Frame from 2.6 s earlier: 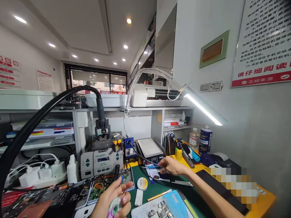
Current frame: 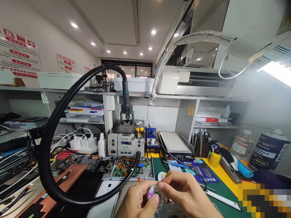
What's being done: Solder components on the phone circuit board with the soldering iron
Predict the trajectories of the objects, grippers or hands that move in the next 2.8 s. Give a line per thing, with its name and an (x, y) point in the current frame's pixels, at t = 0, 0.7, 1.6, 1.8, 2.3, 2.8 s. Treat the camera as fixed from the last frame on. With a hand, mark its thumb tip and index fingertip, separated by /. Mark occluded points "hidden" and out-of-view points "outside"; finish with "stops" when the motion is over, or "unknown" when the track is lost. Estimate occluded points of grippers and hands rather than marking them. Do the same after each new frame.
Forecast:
right hand: (156, 184)/(163, 194) (159, 183)/(159, 190) (158, 187)/(159, 192) (158, 189)/(162, 196) (161, 185)/(163, 196) (161, 186)/(159, 195)

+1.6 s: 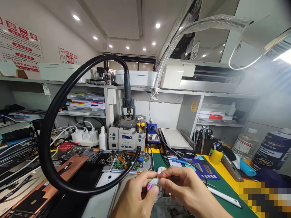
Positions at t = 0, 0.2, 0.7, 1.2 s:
small solder wick spool: (155, 188) (155, 191) (156, 195) (155, 192)
left hand: (161, 187)/(160, 178) (163, 189)/(164, 186) (162, 193)/(166, 192) (165, 190)/(164, 189)

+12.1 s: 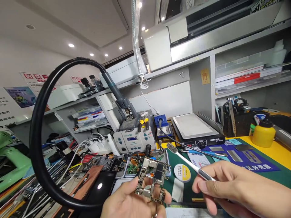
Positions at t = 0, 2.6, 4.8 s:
white and gray toothbrush: (200, 172) hidden (216, 185)

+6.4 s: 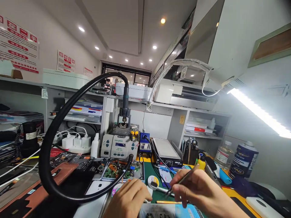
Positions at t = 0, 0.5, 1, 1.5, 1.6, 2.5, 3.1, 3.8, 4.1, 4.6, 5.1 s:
white and gray toothbrush: (165, 190) (165, 190) (165, 190) (165, 190) (165, 190) (165, 190) (175, 191) (170, 180) stops
metal tweezers: (182, 180) (142, 173) (109, 144) (115, 152) (115, 149) (133, 161) (140, 154) (148, 146) (139, 174) (136, 194) (136, 201)
gray soldering iron: (147, 139) (147, 139) (160, 135) (173, 131) (179, 135) (194, 165) (202, 165) (200, 163) (191, 166) (187, 189) (189, 191)
left hand: (155, 217)/(150, 207) (139, 185)/(139, 192) (117, 147)/(120, 154) (120, 149)/(123, 152) (123, 151)/(125, 153) (136, 168)/(137, 169) (169, 191)/(166, 184) (155, 148)/(154, 155) (151, 173)/(146, 180) (144, 195)/(143, 198) (146, 203)/(145, 206)
right hand: (171, 183)/(170, 185) (134, 180)/(134, 185) unknown

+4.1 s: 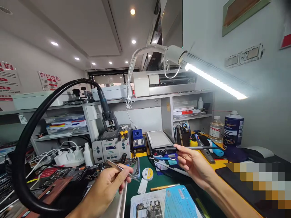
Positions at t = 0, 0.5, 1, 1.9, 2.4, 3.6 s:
metal tweezers: (122, 170) (122, 189) (124, 196) (124, 192) (124, 190) (123, 192)
gray soldering iron: (182, 149) (168, 168) (167, 168) (167, 170) stops
left hand: (130, 167)/(133, 174) (127, 189)/(132, 191) (131, 195)/(135, 198) (130, 190)/(133, 199) (129, 190)/(132, 196) (127, 192)/(131, 198)
right hand: (177, 145)/(176, 147) (165, 166)/(166, 175) (163, 170)/(163, 177) (165, 174)/(163, 179) (160, 177)/(161, 182) (161, 178)/(162, 184)

